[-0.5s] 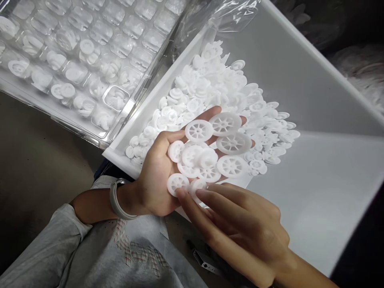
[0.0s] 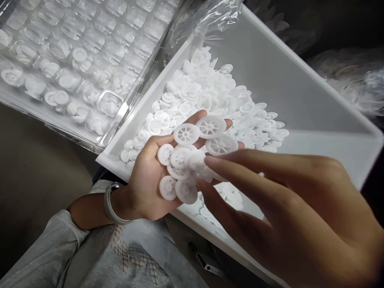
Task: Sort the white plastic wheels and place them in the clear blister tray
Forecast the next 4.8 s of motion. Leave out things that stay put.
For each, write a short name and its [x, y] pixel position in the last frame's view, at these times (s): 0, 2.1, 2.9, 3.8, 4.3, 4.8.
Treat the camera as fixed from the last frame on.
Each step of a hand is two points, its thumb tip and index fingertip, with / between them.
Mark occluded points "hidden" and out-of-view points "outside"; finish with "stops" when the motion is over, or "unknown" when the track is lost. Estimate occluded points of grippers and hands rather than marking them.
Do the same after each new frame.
left hand: [182, 131]/[208, 112] [180, 129]/[205, 109] [182, 131]/[189, 106] [183, 130]/[193, 110] [181, 127]/[205, 105] [180, 129]/[203, 108]
right hand: [202, 176]/[204, 157] [227, 157]/[232, 157] [236, 146]/[231, 153] [206, 157]/[209, 147] unknown

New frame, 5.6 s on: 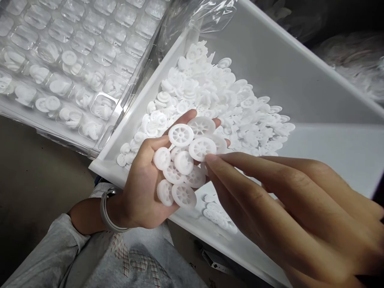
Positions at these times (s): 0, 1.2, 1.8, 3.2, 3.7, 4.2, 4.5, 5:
handful of white plastic wheels: [187, 160] [190, 159] [190, 160] [186, 157] [186, 154] [182, 152] [179, 155] [185, 153]
white plastic wheel: hidden hidden hidden [208, 166] [238, 168] [249, 165] [237, 164] [266, 155]
left hand: [174, 134]/[196, 112] [174, 129]/[196, 107] [172, 131]/[200, 107] [176, 131]/[191, 109] [178, 140]/[184, 111] [174, 138]/[181, 111] [178, 139]/[183, 106] [171, 139]/[187, 103]

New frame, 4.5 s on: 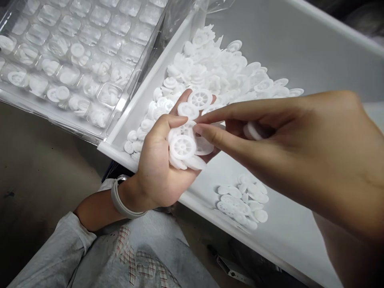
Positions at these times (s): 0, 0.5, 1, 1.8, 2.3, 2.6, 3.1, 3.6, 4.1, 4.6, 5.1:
handful of white plastic wheels: [190, 134] [197, 131] [198, 132] [199, 129] [200, 126] [199, 128] [203, 127] [237, 119] [302, 165] [295, 185] [277, 189]
white plastic wheel: [257, 130] [291, 119] [309, 118] [302, 112] [295, 117] [260, 119] hidden hidden hidden hidden hidden
left hand: [188, 114]/[192, 85] [181, 116]/[197, 79] [191, 115]/[193, 79] [191, 111]/[195, 75] [192, 108]/[196, 78] [194, 108]/[198, 78] [194, 108]/[203, 77] [234, 134]/[258, 73] unknown
right hand: [194, 129]/[192, 135] [218, 120]/[225, 133] [234, 120]/[241, 137] [246, 108]/[245, 119] [241, 128]/[253, 124] [218, 129]/[226, 111] [273, 92]/[274, 26] unknown

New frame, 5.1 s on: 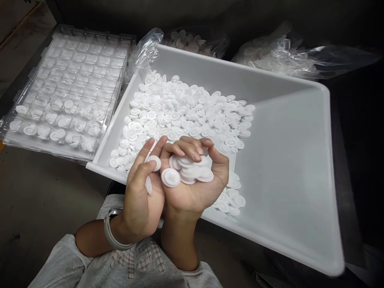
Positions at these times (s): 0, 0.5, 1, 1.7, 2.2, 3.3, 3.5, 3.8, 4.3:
handful of white plastic wheels: [189, 170] [196, 172] [231, 194] [217, 184] [209, 182] [207, 180] [212, 181] [234, 191] [244, 195]
small bunch of white plastic wheels: [151, 170] [158, 175] [152, 193] [157, 182] [157, 177] [154, 169] [153, 169] [157, 161] [169, 142]
white plastic wheel: hidden hidden hidden [192, 175] [187, 174] [181, 171] [180, 172] [186, 93] hidden
left hand: [157, 156]/[155, 139] [168, 171]/[156, 150] [170, 183]/[183, 184] [188, 183]/[183, 175] [179, 177]/[178, 177] [178, 171]/[177, 179] [175, 171]/[170, 179] [195, 85]/[178, 101] [205, 146]/[208, 136]
right hand: [215, 147]/[211, 148] [220, 155]/[218, 154] [265, 164]/[261, 173] [243, 160]/[235, 166] [229, 159]/[225, 163] [223, 159]/[222, 162] [227, 159]/[225, 163] [250, 165]/[241, 168] [266, 171]/[251, 173]

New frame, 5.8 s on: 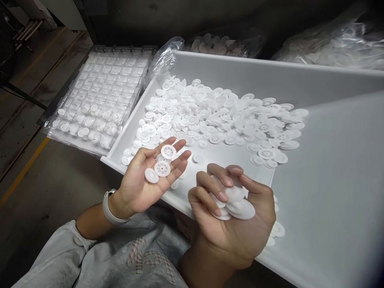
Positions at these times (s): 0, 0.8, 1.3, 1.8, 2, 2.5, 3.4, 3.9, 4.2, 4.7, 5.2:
handful of white plastic wheels: [232, 203] [226, 199] [223, 191] [223, 193] [225, 196] [228, 195] [180, 167] [179, 166] [181, 169] [184, 175] [183, 175]
white plastic wheel: hidden hidden hidden hidden hidden hidden hidden [182, 151] [185, 152] [197, 147] [193, 149]
left hand: [161, 148]/[172, 140] [87, 102]/[88, 104] [81, 101]/[78, 98] [82, 98]/[78, 94] [82, 96]/[78, 93] [83, 104]/[89, 94] [177, 148]/[190, 129] [176, 149]/[190, 127] [181, 149]/[197, 129] [181, 147]/[209, 134] [181, 148]/[205, 136]
right hand: [241, 179]/[239, 177] [228, 169]/[225, 175] [237, 171]/[214, 179] [229, 164]/[219, 174] [231, 161]/[218, 173] [243, 167]/[235, 176] [182, 167]/[183, 153] [194, 164]/[194, 157] [195, 160]/[192, 149] [209, 161]/[196, 153] [208, 166]/[196, 158]

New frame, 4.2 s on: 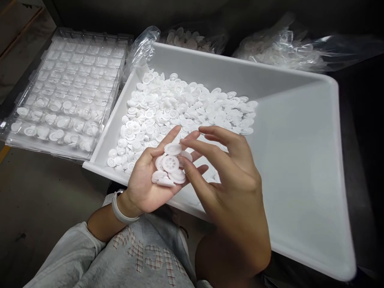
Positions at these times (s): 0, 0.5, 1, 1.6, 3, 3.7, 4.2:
white plastic wheel: [173, 149] [184, 143] [181, 145] [185, 145] [182, 141] stops
left hand: [169, 146]/[181, 125] [169, 144]/[194, 129] [168, 144]/[189, 130] [171, 145]/[194, 130] [168, 144]/[191, 130] [169, 145]/[188, 132] [170, 146]/[186, 130]
right hand: [184, 157]/[181, 146] [196, 156]/[185, 150] [195, 160]/[185, 155] [188, 155]/[188, 141] [188, 155]/[183, 133] [216, 160]/[206, 169] [197, 187]/[181, 174]

